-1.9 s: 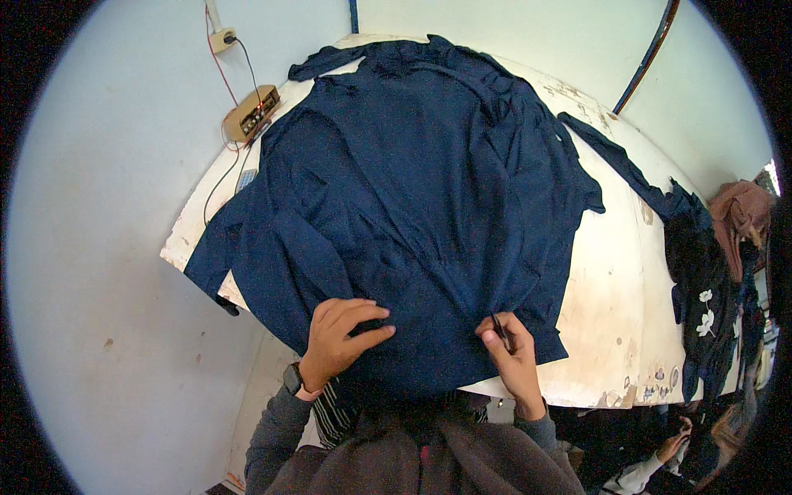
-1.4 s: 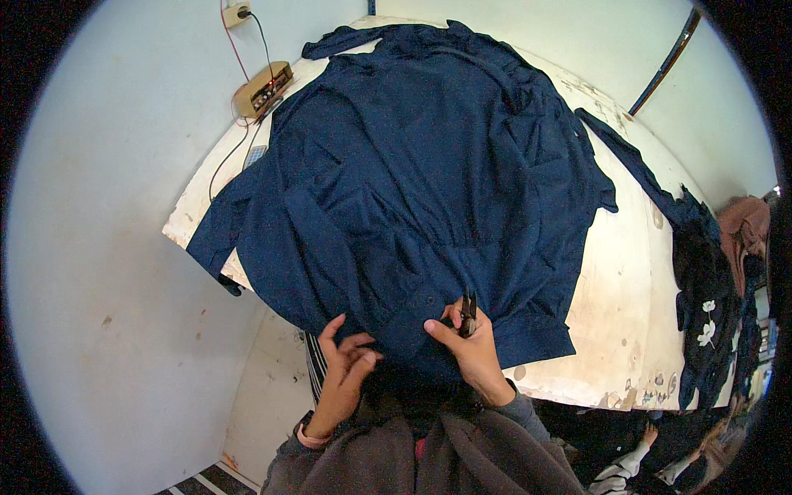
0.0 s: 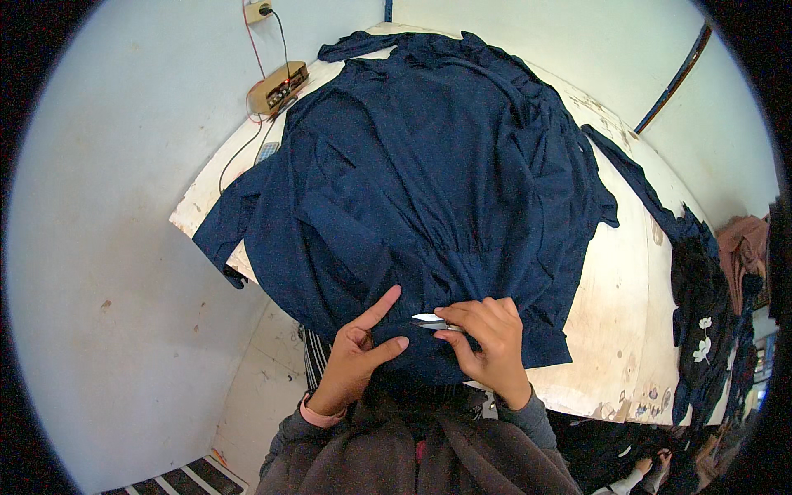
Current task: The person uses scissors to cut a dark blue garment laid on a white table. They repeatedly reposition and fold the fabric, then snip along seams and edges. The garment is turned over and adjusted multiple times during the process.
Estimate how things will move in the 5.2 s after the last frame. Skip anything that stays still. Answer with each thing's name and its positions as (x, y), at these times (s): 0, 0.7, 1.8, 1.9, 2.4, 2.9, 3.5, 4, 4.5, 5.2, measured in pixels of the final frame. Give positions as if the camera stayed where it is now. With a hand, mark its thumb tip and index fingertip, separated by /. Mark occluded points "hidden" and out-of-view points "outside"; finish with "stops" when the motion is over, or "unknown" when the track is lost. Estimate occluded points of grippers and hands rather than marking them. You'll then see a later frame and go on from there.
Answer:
black thread snips: (437, 323) (421, 344) (429, 308) (432, 307) (466, 345) (516, 312) (456, 303) (455, 309) stops
left hand: (409, 344)/(397, 288) (411, 338)/(396, 281) (408, 332)/(382, 268) (410, 328)/(382, 265) (389, 312)/(369, 260) (380, 313)/(346, 255) (388, 327)/(354, 266) (393, 330)/(344, 278) (377, 333)/(388, 314) (389, 318)/(380, 306)
right hand: (438, 334)/(442, 314) (433, 340)/(422, 325) (413, 312)/(433, 301) (416, 311)/(437, 299) (441, 346)/(439, 338) (497, 311)/(511, 295) (443, 306)/(455, 292) (414, 314)/(433, 291) (426, 318)/(438, 298) (430, 309)/(439, 294)

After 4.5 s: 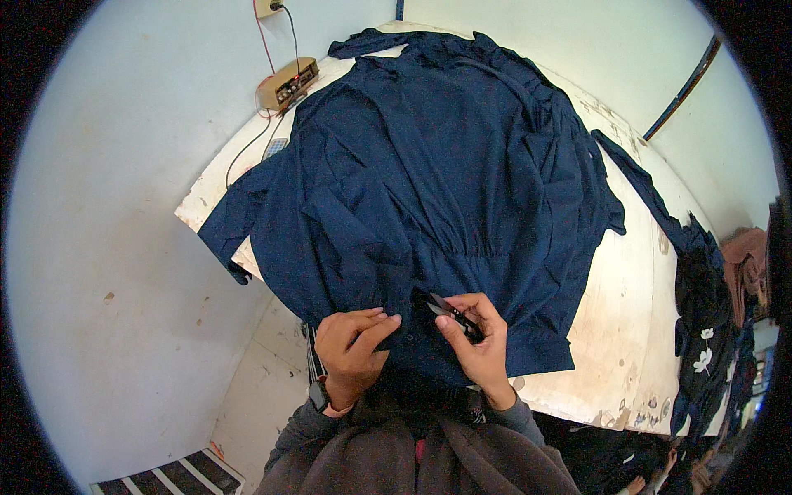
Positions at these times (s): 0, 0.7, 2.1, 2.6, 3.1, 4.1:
black thread snips: (454, 317) (455, 315) (492, 296) (437, 312) (464, 308) (432, 318)
left hand: (382, 335)/(394, 317) (394, 320)/(387, 308) (367, 312)/(365, 306) (370, 312)/(368, 304) (344, 289)/(328, 275) (360, 306)/(379, 287)
right hand: (432, 322)/(444, 302) (436, 313)/(446, 298) (462, 285)/(469, 278) (422, 316)/(438, 304) (431, 319)/(439, 307) (417, 319)/(427, 302)

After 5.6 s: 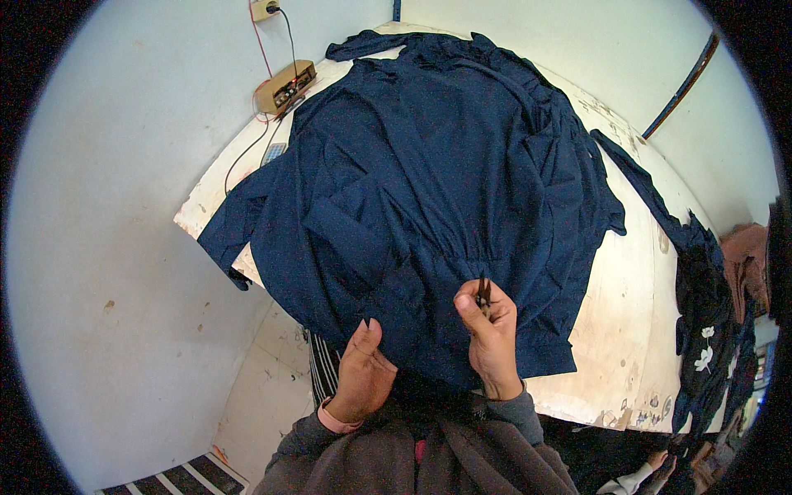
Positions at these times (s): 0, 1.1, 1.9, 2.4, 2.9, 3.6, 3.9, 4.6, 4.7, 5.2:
black thread snips: (484, 298) (407, 369) (429, 330) (450, 330) (455, 316) (480, 345) (479, 320) (433, 353) (442, 353) (451, 376)
left hand: (372, 319)/(395, 302) (403, 338)/(393, 314) (371, 325)/(376, 321) (385, 330)/(382, 324) (219, 317)/(214, 306) (391, 328)/(445, 358) (404, 343)/(423, 334) (407, 356)/(406, 328) (413, 359)/(414, 332) (404, 345)/(390, 314)
right hand: (455, 298)/(453, 297) (405, 370)/(402, 346) (420, 339)/(431, 317) (415, 338)/(441, 298) (420, 318)/(425, 306) (444, 341)/(443, 344) (449, 311)/(456, 291) (436, 345)/(426, 323) (441, 348)/(429, 329) (445, 369)/(429, 358)

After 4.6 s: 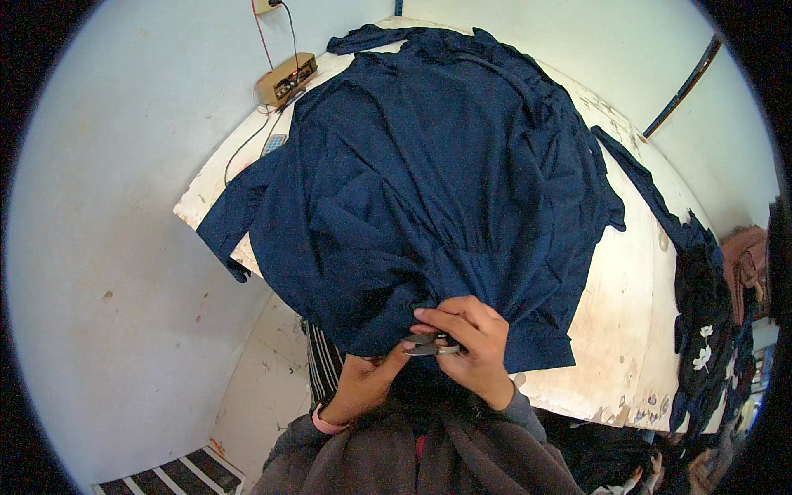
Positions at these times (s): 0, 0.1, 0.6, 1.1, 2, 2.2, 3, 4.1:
dark blue shirt: (433, 215) (434, 213) (431, 214) (431, 213) (430, 216) (429, 215) (428, 216) (409, 224)
black thread snips: (432, 344) (440, 343) (449, 367) (443, 370) (435, 324) (430, 325) (422, 381) (326, 393)
left hand: (405, 347)/(404, 318) (411, 350)/(413, 323) (402, 335)/(388, 304) (371, 314)/(365, 282) (379, 324)/(369, 289) (387, 325)/(379, 294) (381, 315)/(371, 281) (261, 274)/(254, 247)
right hand: (434, 335)/(425, 313) (440, 338)/(427, 319) (443, 360)/(427, 348) (432, 379)/(432, 351) (432, 334)/(438, 311) (430, 335)/(433, 310) (431, 374)/(409, 360) (335, 396)/(312, 383)

